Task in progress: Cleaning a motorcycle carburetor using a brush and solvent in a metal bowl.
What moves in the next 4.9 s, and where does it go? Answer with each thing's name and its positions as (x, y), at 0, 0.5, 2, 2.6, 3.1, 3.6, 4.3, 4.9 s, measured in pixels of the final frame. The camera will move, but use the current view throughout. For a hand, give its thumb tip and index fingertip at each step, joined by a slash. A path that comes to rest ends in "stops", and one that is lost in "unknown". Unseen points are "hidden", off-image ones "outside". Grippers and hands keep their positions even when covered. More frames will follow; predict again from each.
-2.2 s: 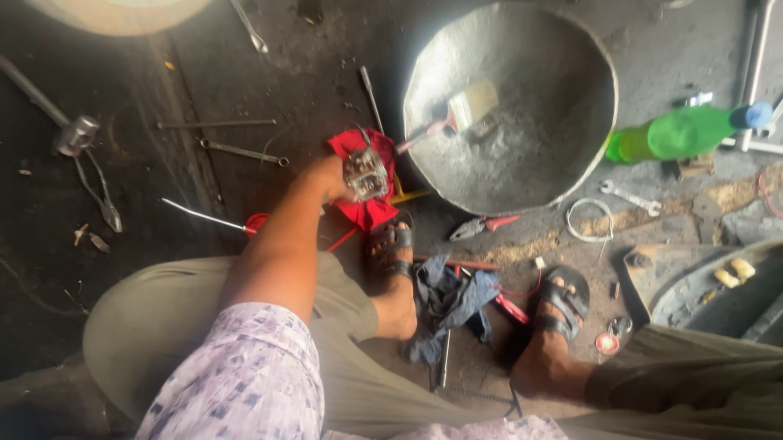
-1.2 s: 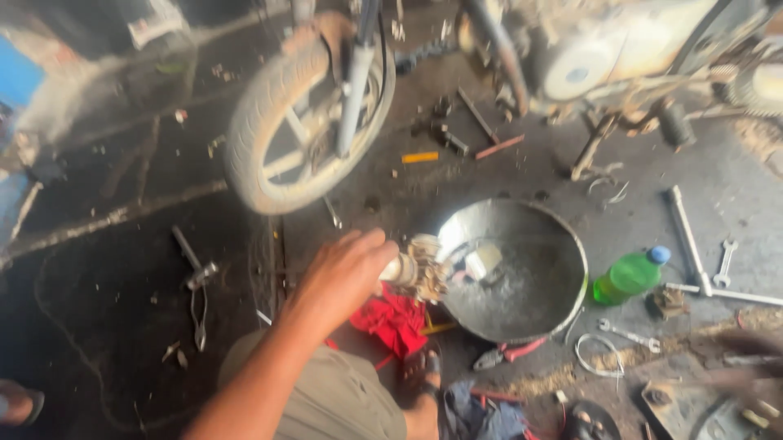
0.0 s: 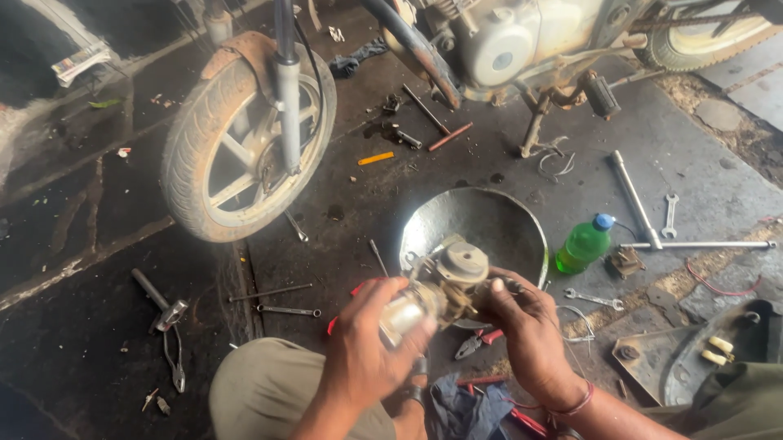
metal carburetor with cable: (445, 284) (405, 213) (423, 213) (424, 215) (429, 221) (427, 221) (429, 216) (431, 225)
paintbrush with red handle: (436, 245) (436, 245) (485, 214) (494, 205) (499, 213) (494, 218) (481, 234) (464, 215)
left hand: (431, 321)/(405, 283) (376, 187)/(370, 197) (409, 191)/(398, 206) (403, 190)/(394, 206) (408, 200)/(397, 213) (406, 198)/(395, 211) (413, 202)/(406, 208) (417, 209)/(409, 217)
right hand: (497, 282)/(480, 272) (461, 395)/(453, 374) (477, 221)/(484, 212) (488, 218)/(488, 203) (491, 219)/(487, 205) (492, 221)/(489, 209) (478, 241)/(470, 231) (461, 227)/(458, 212)

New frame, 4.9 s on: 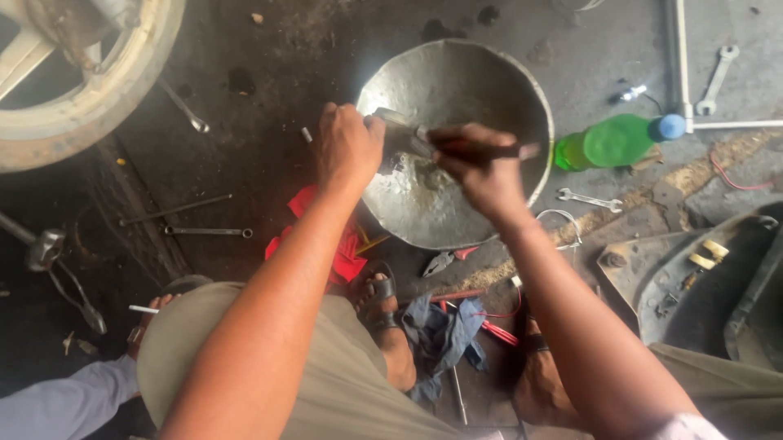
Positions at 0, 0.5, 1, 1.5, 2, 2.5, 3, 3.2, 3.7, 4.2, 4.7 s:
metal carburetor with cable: (390, 142) (390, 143) (377, 132) (387, 120) (388, 120) (385, 127) (383, 124) (380, 140) (369, 119) (384, 123) (379, 116)
paintbrush with red handle: (443, 144) (453, 149) (469, 165) (481, 139) (456, 136) (461, 143) (489, 140) (484, 153) (468, 141) (476, 176) (486, 140)
left hand: (370, 116)/(358, 127) (375, 116)/(357, 123) (355, 94)/(338, 114) (362, 96)/(352, 115) (363, 98)/(362, 130) (356, 102)/(354, 126) (348, 93)/(338, 115) (345, 110)/(337, 128) (336, 93)/(324, 105) (337, 111)/(345, 104) (337, 100)/(340, 103)
right hand: (436, 159)/(433, 135) (444, 162)/(443, 139) (461, 172)/(465, 154) (464, 153)/(473, 134) (446, 152)/(451, 132) (461, 154)/(464, 129) (479, 159)/(481, 135) (472, 157)/(474, 138) (459, 145)/(464, 126) (478, 180)/(476, 168) (471, 148)/(476, 125)

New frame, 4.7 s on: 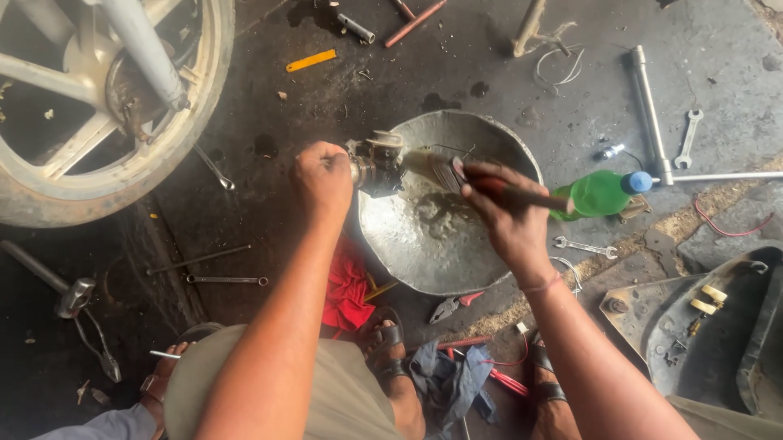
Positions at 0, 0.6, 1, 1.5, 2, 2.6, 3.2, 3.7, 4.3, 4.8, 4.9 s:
metal carburetor with cable: (378, 165) (381, 186) (374, 172) (379, 169) (382, 169) (377, 182) (378, 192) (377, 169) (381, 179) (386, 192) (393, 182)
paintbrush with red handle: (477, 181) (451, 182) (472, 188) (454, 176) (458, 178) (470, 196) (475, 194) (444, 204) (451, 163) (461, 175) (450, 180)
left hand: (340, 154)/(342, 156) (350, 166)/(348, 167) (341, 157)/(331, 156) (354, 159)/(340, 169) (359, 159)/(342, 161) (350, 167)/(336, 170) (343, 146)/(334, 156) (353, 160)/(348, 161) (363, 169)/(355, 163) (363, 177)/(349, 165) (372, 165)/(357, 158)
right hand: (464, 190)/(467, 168) (438, 190)/(444, 174) (464, 192)/(470, 178) (438, 186)/(445, 169) (451, 191)/(454, 171) (466, 206)/(468, 188) (467, 204)/(468, 186) (442, 218)/(433, 211) (442, 174)/(445, 153) (459, 180)/(455, 169) (435, 186)/(439, 172)

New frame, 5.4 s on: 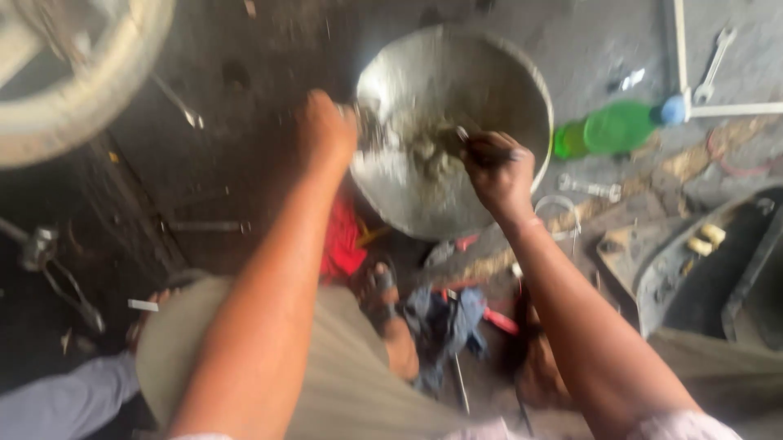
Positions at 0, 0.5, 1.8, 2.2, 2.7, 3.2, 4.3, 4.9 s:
metal carburetor with cable: (369, 128) (375, 102) (386, 126) (377, 123) (373, 138) (381, 148) (372, 123) (374, 115)
paintbrush with red handle: (472, 144) (465, 109) (496, 107) (494, 133) (489, 141) (508, 140) (458, 126) (480, 119)
left hand: (347, 109)/(327, 104) (352, 86)/(337, 107) (351, 107)/(341, 107) (340, 111)/(334, 118) (325, 96)/(324, 109) (329, 118)/(328, 130) (346, 109)/(329, 113) (352, 122)/(335, 127)
right hand: (464, 151)/(469, 140) (439, 123)/(451, 99) (473, 125)/(476, 101) (478, 146)/(482, 125) (474, 152)/(476, 136) (501, 142)/(496, 127) (448, 135)/(456, 114) (463, 127)/(471, 111)

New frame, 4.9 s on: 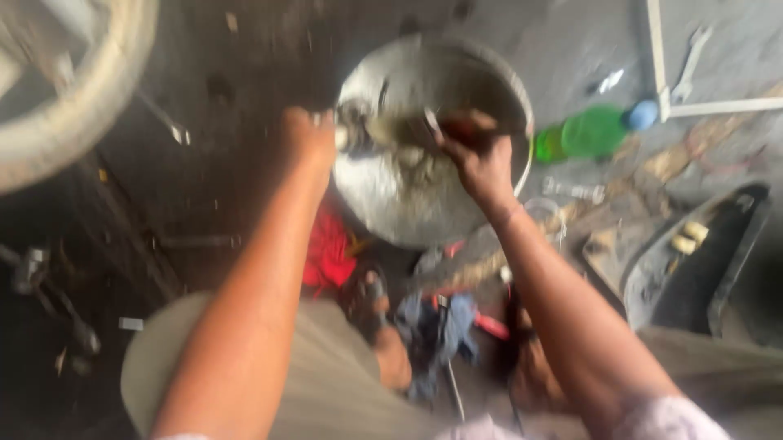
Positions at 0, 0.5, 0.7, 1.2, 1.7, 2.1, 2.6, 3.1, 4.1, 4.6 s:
metal carburetor with cable: (356, 131) (370, 123) (382, 111) (397, 115) (419, 136) (394, 162) (362, 166) (361, 144) (352, 159) (346, 153)
paintbrush with red handle: (450, 130) (457, 185) (452, 215) (441, 230) (441, 230) (441, 230) (461, 218) (487, 162) (476, 173) (465, 166)
left hand: (335, 139)/(319, 144) (323, 113)/(325, 137) (328, 111)/(334, 132) (344, 113)/(341, 118) (358, 115)/(337, 75) (338, 96)/(329, 120) (304, 111)/(290, 127) (290, 119)/(277, 124) (281, 139)/(273, 147) (276, 129)/(269, 139)
right hand: (439, 138)/(445, 122) (461, 192)/(454, 180) (453, 229)/(438, 215) (464, 132)/(434, 133) (444, 172)/(444, 125) (425, 193)/(436, 158) (463, 235)/(446, 226) (471, 173)/(490, 155) (458, 172)/(454, 155) (450, 170)/(449, 157)

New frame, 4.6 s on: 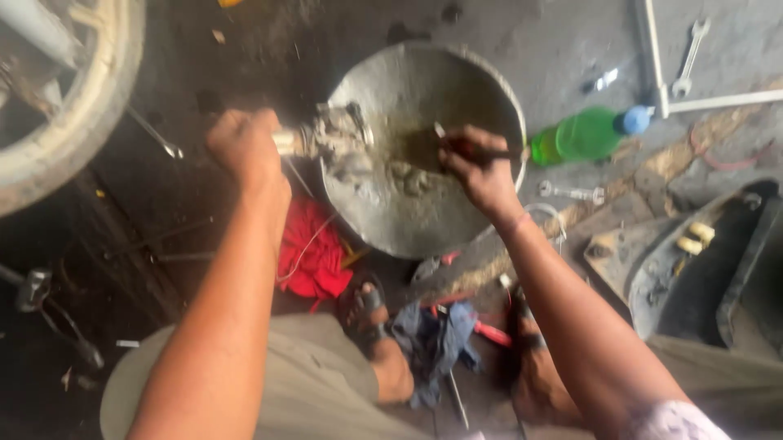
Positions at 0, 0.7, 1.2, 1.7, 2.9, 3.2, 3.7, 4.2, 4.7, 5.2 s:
metal carburetor with cable: (339, 139) (357, 154) (354, 170) (348, 171) (354, 154) (366, 157) (358, 166) (358, 153) (357, 148) (355, 126)
paintbrush with red handle: (454, 145) (491, 129) (455, 155) (455, 141) (459, 161) (442, 162) (452, 150) (470, 140) (472, 160) (468, 145)
left hand: (268, 117)/(260, 127) (332, 118)/(316, 120) (337, 133)/(322, 130) (323, 130)/(306, 129) (308, 124)/(297, 120) (309, 125)/(300, 121) (306, 131)/(297, 128) (300, 123)/(294, 120) (290, 126)/(285, 124) (292, 113)/(284, 119)
right hand: (443, 152)/(441, 139) (478, 139)/(478, 113) (446, 166)/(440, 144) (447, 156)/(439, 130) (450, 169)/(451, 146) (434, 172)/(434, 148) (443, 175)/(436, 154) (454, 158)/(453, 136) (462, 161)/(462, 142) (460, 145)/(464, 127)

